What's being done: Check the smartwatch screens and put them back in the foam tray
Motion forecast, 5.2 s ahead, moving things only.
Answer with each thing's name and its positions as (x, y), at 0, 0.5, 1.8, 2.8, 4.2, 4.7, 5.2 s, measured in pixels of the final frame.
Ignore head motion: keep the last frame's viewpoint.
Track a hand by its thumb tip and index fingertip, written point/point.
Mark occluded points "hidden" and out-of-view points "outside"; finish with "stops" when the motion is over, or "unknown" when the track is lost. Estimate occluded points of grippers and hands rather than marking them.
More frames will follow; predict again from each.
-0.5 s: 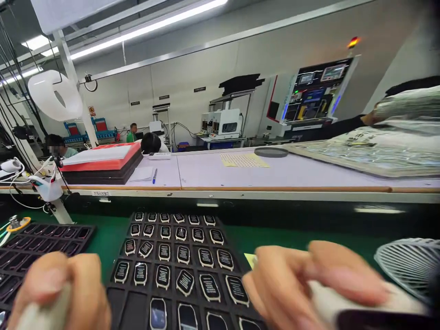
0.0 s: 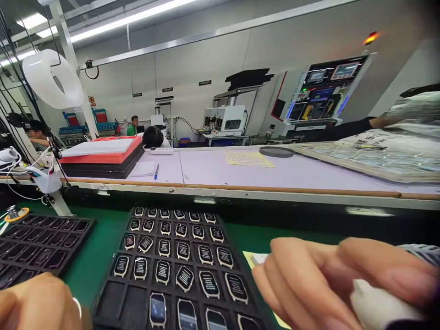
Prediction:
silver smartwatch: hidden (126, 208) (139, 178) (150, 158) (150, 170) (156, 208) (159, 207)
silver smartwatch: (291, 281) (225, 253) (157, 175) (166, 158) (170, 171) (173, 210) (175, 209)

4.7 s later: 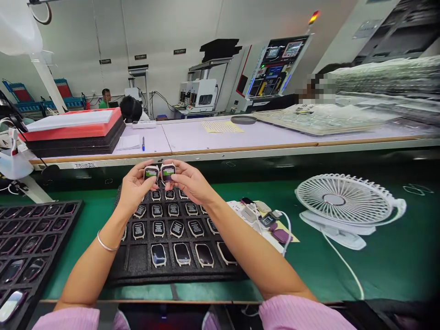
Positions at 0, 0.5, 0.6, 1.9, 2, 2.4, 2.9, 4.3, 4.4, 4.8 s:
silver smartwatch: (151, 173) (154, 173) (155, 173) (32, 230) (9, 241) (146, 187) (130, 208) (113, 261) stops
silver smartwatch: (168, 172) (169, 172) (170, 173) (202, 191) (205, 193) (169, 179) (150, 201) hidden hidden hidden
silver smartwatch: (181, 254) (181, 254) (181, 254) (181, 254) (181, 254) (181, 254) (181, 254) (179, 260) (183, 251) (194, 236)

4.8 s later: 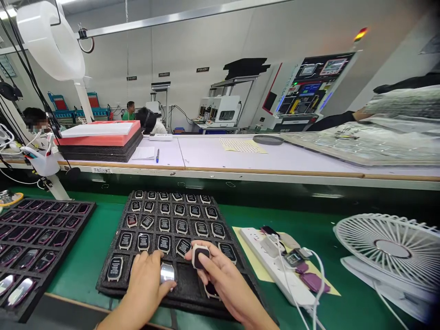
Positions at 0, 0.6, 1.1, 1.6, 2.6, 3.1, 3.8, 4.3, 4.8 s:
silver smartwatch: (167, 273) (157, 206) (152, 212) (159, 213) (160, 215) stops
silver smartwatch: (201, 258) (178, 210) (171, 215) (174, 217) (179, 218) stops
left hand: (167, 281)/(165, 258) (168, 209)/(163, 204) (161, 215)/(158, 204) (169, 216)/(162, 201) (169, 217)/(164, 204) stops
right hand: (199, 250)/(189, 243) (183, 212)/(176, 199) (177, 216)/(168, 206) (179, 217)/(168, 210) (184, 219)/(171, 208) stops

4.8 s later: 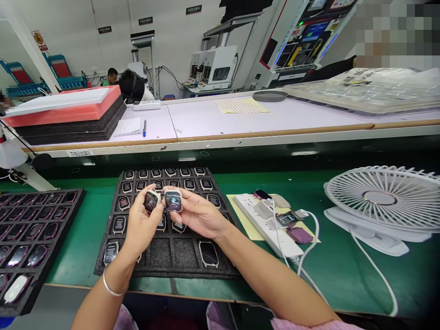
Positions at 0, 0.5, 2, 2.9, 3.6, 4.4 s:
silver smartwatch: (151, 201) (153, 198) (158, 201) stops
right hand: (180, 200)/(165, 190) (177, 191)/(167, 183) (174, 205)/(168, 191) (176, 194)/(171, 191) (173, 206)/(170, 191) (173, 204)/(169, 190)

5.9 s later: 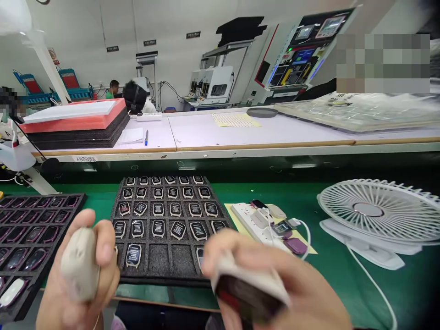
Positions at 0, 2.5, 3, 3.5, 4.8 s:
silver smartwatch: (80, 264) hidden hidden hidden (163, 214)
silver smartwatch: (249, 291) hidden hidden hidden (180, 209)

